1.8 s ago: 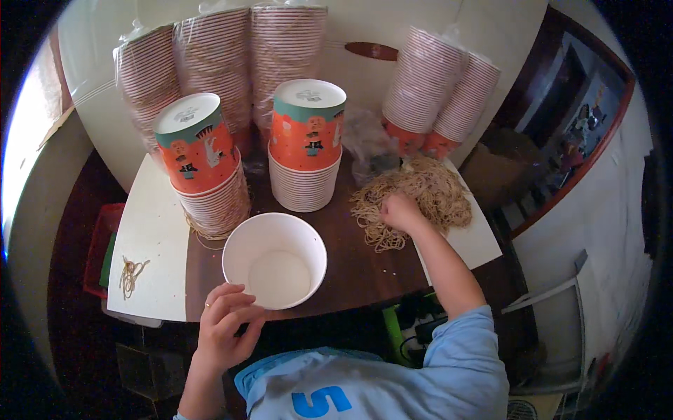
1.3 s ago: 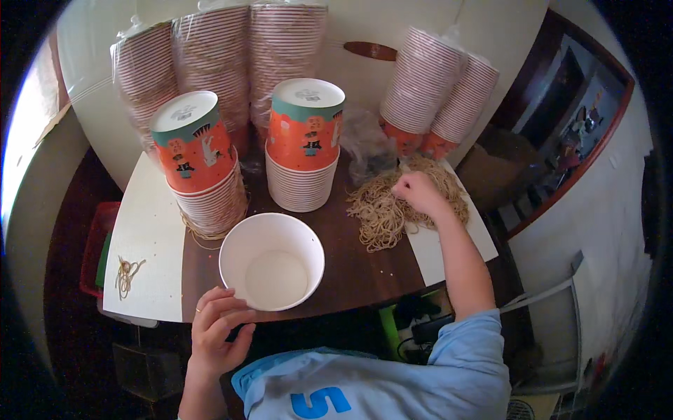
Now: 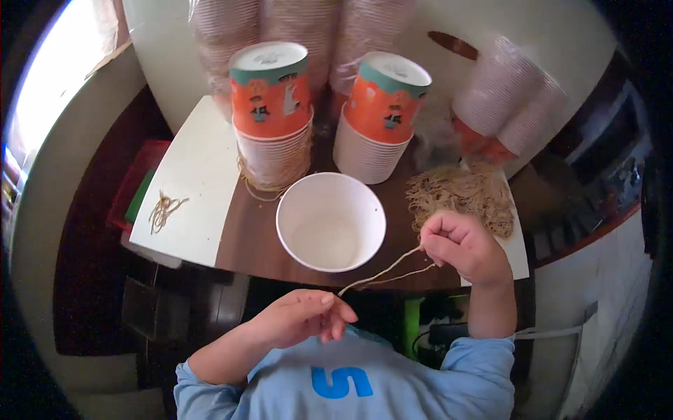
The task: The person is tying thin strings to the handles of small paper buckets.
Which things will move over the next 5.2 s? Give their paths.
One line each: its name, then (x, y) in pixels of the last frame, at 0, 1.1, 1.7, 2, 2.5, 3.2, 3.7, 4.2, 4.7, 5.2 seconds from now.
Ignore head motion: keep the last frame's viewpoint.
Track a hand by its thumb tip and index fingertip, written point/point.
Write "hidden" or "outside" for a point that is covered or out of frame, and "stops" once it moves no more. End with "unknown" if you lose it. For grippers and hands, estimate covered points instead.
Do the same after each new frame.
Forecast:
thin tan string: (387, 271) (379, 299) (372, 270) (371, 271) (372, 270) (377, 269) (372, 273) (368, 275) stops
left hand: (329, 299)/(352, 316) (336, 319)/(345, 327) (323, 308)/(336, 319) (319, 306)/(334, 317) (323, 317)/(327, 310) (303, 319)/(314, 308) (281, 273)/(286, 260) (270, 244)/(271, 233) stops
right hand: (424, 243)/(425, 244) (395, 310)/(387, 285) (339, 313)/(335, 307) (341, 310)/(337, 305) (339, 312)/(338, 307) (327, 311)/(326, 305) (314, 258)/(314, 255) (292, 230)/(291, 231) (289, 229)/(289, 232) (284, 232)/(285, 232)

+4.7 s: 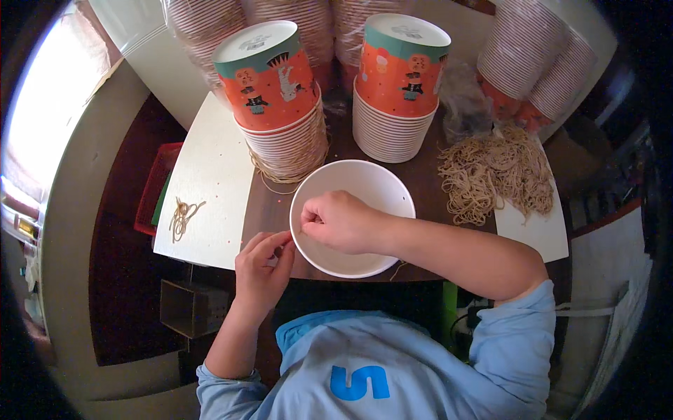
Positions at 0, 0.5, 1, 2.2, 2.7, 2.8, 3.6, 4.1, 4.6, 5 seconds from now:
orange and green paper bucket: (352, 217) (352, 217) (346, 215) (308, 191) (309, 194) (311, 194) (297, 202) stops
thin tan string: (397, 270) (396, 271) (322, 241) (325, 261) (319, 260) (317, 258) (308, 263) stops
left hand: (290, 245)/(289, 234) (292, 245)/(292, 235) (284, 256)/(286, 257) (324, 290)/(318, 281) (320, 267)/(317, 252) (317, 264)/(313, 254) (308, 272)/(312, 269) (312, 276)/(300, 269) (307, 275)/(301, 269) (301, 275)/(300, 270)
right hand: (307, 227)/(308, 230) (303, 230)/(304, 229) (341, 252)/(334, 242) (331, 283)/(334, 278) (334, 279)/(334, 273) (336, 266)/(336, 260) (314, 264)/(304, 262) (320, 258)/(309, 259) (320, 258)/(310, 257) (320, 253)/(310, 253)

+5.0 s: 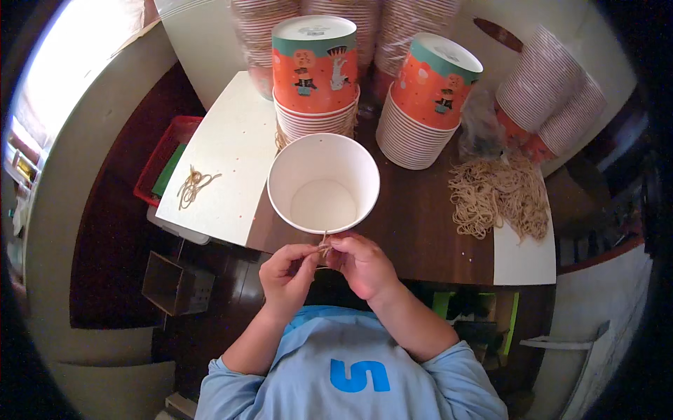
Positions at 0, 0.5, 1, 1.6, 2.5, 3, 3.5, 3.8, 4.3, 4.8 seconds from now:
orange and green paper bucket: (324, 185) (319, 184) (323, 185) (306, 187) (336, 193) (385, 192) stops
thin tan string: (324, 246) (327, 241) (324, 240) (322, 245) (338, 270) (369, 259) (353, 277) (357, 277) (382, 254) (386, 249)
left hand: (314, 256)/(315, 251) (312, 250)/(311, 244) (311, 244)/(312, 239) (310, 262)/(318, 255) (281, 316)/(294, 306) (315, 293)/(323, 301) (319, 273)/(338, 289) (329, 292)/(337, 297) (337, 298)/(344, 299) (337, 281)/(347, 288)
right hand: (336, 237)/(326, 237) (343, 243)/(346, 235) (341, 248)/(339, 243) (347, 249)/(348, 238) (383, 233)/(384, 226) (399, 275)/(397, 215) (365, 269)/(366, 266) (375, 268)/(379, 265) (340, 308)/(329, 273) (353, 288)/(347, 276)

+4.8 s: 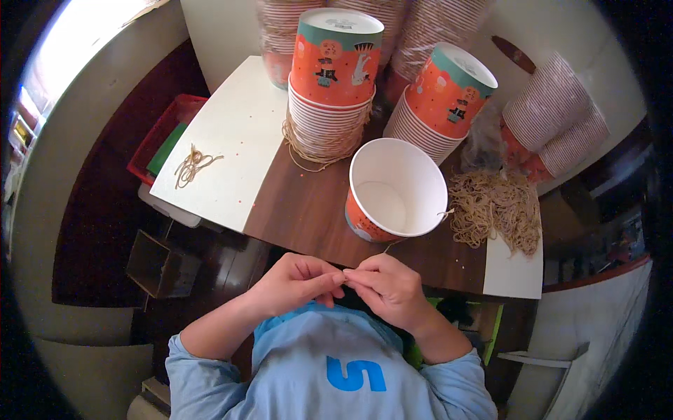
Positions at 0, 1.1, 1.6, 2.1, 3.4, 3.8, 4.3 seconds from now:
orange and green paper bucket: (395, 191) (390, 192) (391, 192) (392, 192) (387, 187) (385, 195) (382, 208)
thin tan string: (390, 247) (408, 215) (407, 214) (406, 215) (350, 223) (370, 246) (361, 249)
left hand: (338, 275)/(346, 283) (343, 156)/(347, 153) (346, 158)/(351, 155) (345, 159)/(353, 156) (326, 230)/(328, 232) (344, 245)/(350, 238) (340, 256)/(341, 251)
right hand: (353, 283)/(350, 271) (365, 162)/(366, 164) (364, 160)/(366, 165) (362, 160)/(364, 166) (376, 243)/(374, 210) (383, 264)/(392, 255) (383, 248)/(388, 237)

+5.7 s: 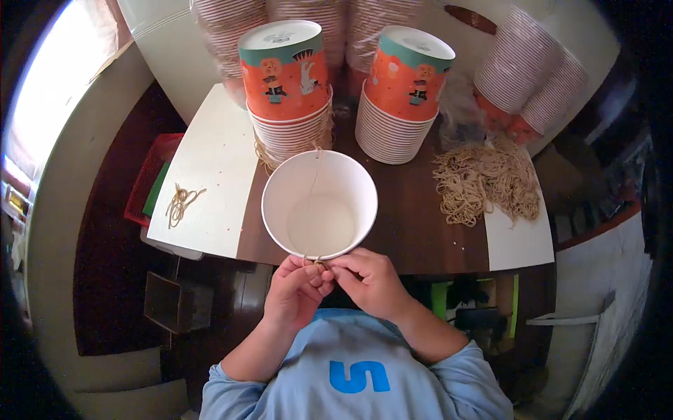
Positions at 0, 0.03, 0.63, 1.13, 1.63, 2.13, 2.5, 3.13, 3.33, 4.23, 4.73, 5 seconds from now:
orange and green paper bucket: (320, 205) (318, 205) (296, 207) (304, 204) (317, 202) (313, 198) (315, 197) (307, 197) (306, 196) (314, 195) (245, 157) (238, 16)
thin tan string: (307, 215) (305, 215) (299, 227) (308, 252) (322, 236) (318, 222) (310, 233) (305, 222) (306, 223) (285, 250) (317, 261) hidden
left hand: (309, 266)/(307, 264) (309, 266)/(306, 265) (313, 276)/(306, 274) (313, 271)/(307, 269) (323, 269)/(322, 260) (321, 270)/(319, 268) (309, 268)/(310, 265) (307, 264)/(306, 259) (312, 277)/(308, 273) (283, 278)/(290, 277) (224, 229)/(218, 171) (244, 97)/(183, 51)
right hand: (334, 269)/(330, 260) (333, 268)/(328, 261) (326, 259)/(315, 259) (330, 261)/(319, 257) (334, 260)/(328, 260) (333, 252)/(321, 257) (333, 256)/(329, 253) (339, 252)/(345, 241) (331, 275)/(332, 259) (356, 170)/(366, 138) (351, 209)/(340, 129) (292, 54)/outside

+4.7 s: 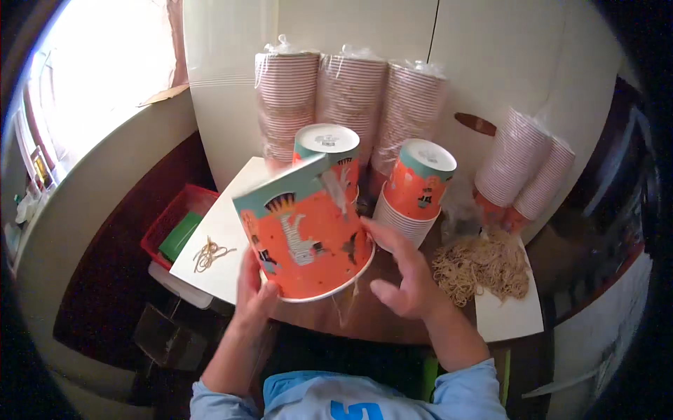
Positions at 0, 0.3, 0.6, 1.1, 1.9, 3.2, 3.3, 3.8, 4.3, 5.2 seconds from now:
orange and green paper bucket: (305, 231) (315, 127) (327, 149) (327, 165) stops
orange and green paper bucket: (420, 180) (420, 180) (420, 180) (420, 180) (437, 130) (370, 274) stops
thin tan string: hidden hidden hidden hidden hidden (463, 230) (488, 229) (523, 223) (397, 292) (378, 312)
left hand: (274, 279)/(267, 236) (302, 185)/(260, 132) (322, 182)/(291, 148) (314, 239)/(292, 205) (328, 282)/(318, 258) (349, 320)/(352, 303) (348, 316)/(350, 299) (343, 305)/(346, 290) (388, 308)/(398, 309) (370, 308)/(382, 321)
right hand: (371, 278)/(372, 224) (347, 166)/(367, 120) (339, 166)/(361, 141) (366, 194)/(380, 172) (465, 120)/(473, 109) (477, 222)/(476, 230) (504, 193)/(502, 202) (529, 170)/(520, 174) (411, 296)/(408, 297) (389, 316)/(382, 307)

